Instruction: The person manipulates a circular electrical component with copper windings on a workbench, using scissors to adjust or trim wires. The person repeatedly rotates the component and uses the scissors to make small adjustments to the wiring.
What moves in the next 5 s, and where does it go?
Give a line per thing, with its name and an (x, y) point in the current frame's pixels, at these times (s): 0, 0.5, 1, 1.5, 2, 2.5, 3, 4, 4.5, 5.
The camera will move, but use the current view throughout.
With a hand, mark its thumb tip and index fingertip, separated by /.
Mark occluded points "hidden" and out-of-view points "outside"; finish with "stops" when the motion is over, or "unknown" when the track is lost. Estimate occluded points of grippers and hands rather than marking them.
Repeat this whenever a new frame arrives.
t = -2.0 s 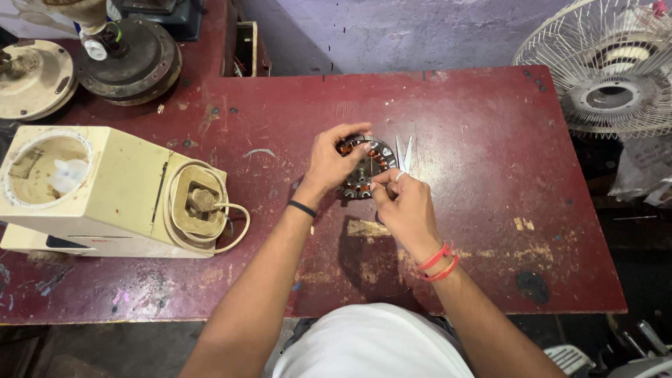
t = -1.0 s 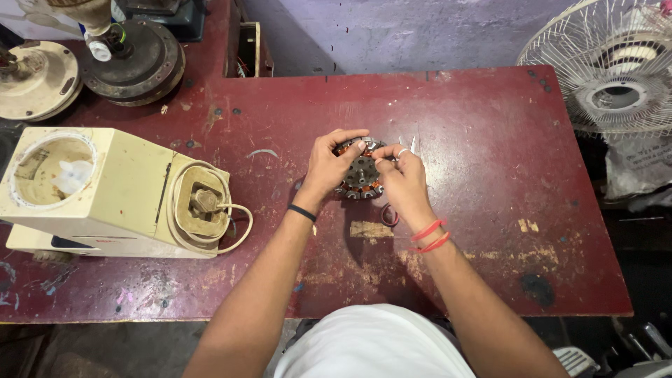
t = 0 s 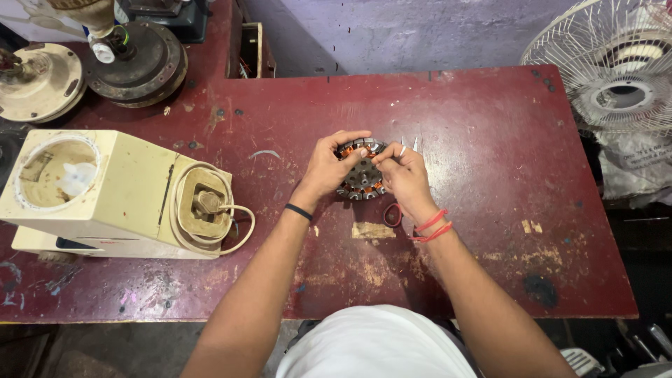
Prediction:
thin strand of wire: (371, 158) (369, 157) (365, 144) (366, 144) (365, 146) (364, 147) (366, 149) (371, 159) (371, 169) (353, 237)
left hand: (363, 154)/(370, 136) (362, 152)/(368, 132) (364, 153)/(365, 127) (362, 148)/(363, 129) (358, 149)/(354, 127) (358, 150)/(354, 134) (357, 153)/(356, 135) (365, 149)/(364, 133) (367, 152)/(370, 133) (363, 151)/(375, 149)
right hand: (380, 163)/(378, 164) (378, 159)/(376, 160) (367, 142)/(371, 123) (366, 145)/(371, 126) (374, 148)/(374, 128) (373, 146)/(373, 130) (375, 146)/(382, 135) (378, 165)/(389, 149) (377, 178)/(378, 176) (343, 274)/(345, 274)

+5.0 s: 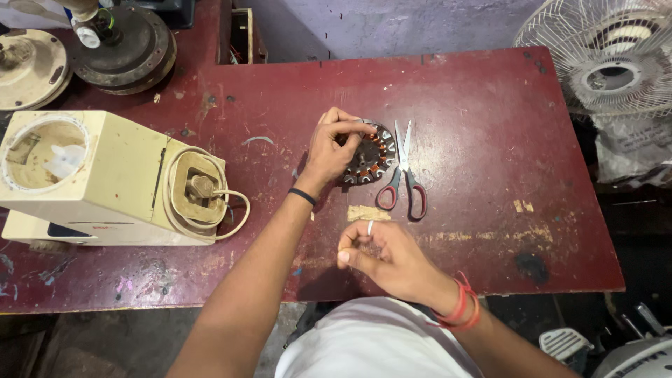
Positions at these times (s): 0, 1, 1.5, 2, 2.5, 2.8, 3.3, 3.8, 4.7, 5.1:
thin strand of wire: (350, 215) (380, 166) (397, 138) (362, 141) (371, 129) (363, 117) (362, 116) (373, 129) stops
left hand: (359, 133)/(370, 130) (356, 139)/(364, 143) (360, 131)/(359, 98) (357, 133)/(363, 109) (355, 137)/(367, 133) (360, 133)/(356, 98) (360, 133)/(357, 122) (362, 132)/(359, 116) (364, 129)/(364, 122) (363, 131)/(365, 122)
right hand: (341, 251)/(343, 252) (530, 234)/(501, 223) (426, 145)/(432, 135) (367, 146)/(368, 145) (380, 128)/(377, 126) (368, 112)/(367, 110) (366, 113)/(366, 110) (380, 130)/(383, 127) (382, 126)/(383, 122) (383, 129)/(384, 129)

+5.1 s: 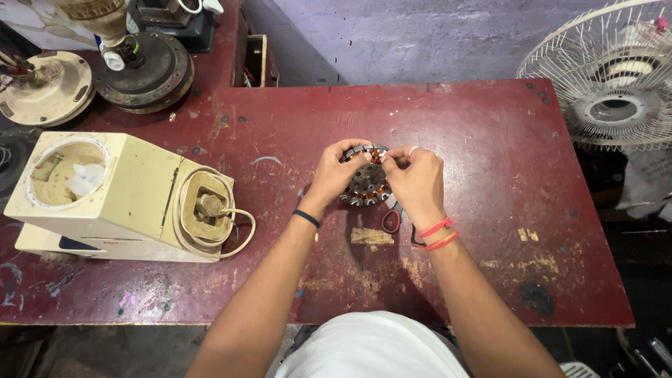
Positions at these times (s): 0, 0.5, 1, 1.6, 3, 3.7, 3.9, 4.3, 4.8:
thin strand of wire: (381, 156) (382, 163) (380, 181) (381, 175) (373, 155) (372, 154) (373, 153) (374, 154) (370, 175)
right hand: (388, 157)/(389, 156) (389, 164)/(389, 164) (392, 182)/(388, 181) (390, 181)/(390, 171) (382, 156)/(383, 136) (381, 153)/(386, 142) (380, 154)/(385, 142) (380, 156)/(386, 145) (373, 184)/(380, 175)

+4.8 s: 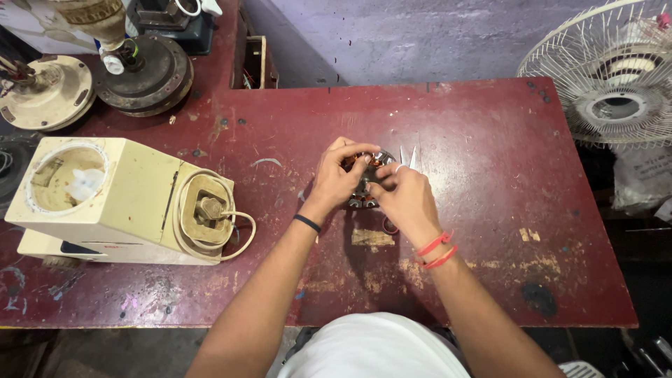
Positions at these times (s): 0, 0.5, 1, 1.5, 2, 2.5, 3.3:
thin strand of wire: (369, 176) (368, 201) (401, 202) hidden hidden hidden (359, 168)
left hand: (365, 159)/(375, 151) (356, 166)/(367, 169) (356, 164)/(366, 168) (357, 166)/(369, 169) (355, 167)/(366, 171) (356, 167)/(367, 170) (361, 159)/(363, 127)
right hand: (372, 186)/(378, 177) (366, 218)/(367, 224) (445, 219)/(434, 226) (498, 343)/(453, 338) (488, 367)/(414, 319) (593, 376)/(577, 363) (362, 171)/(365, 176)

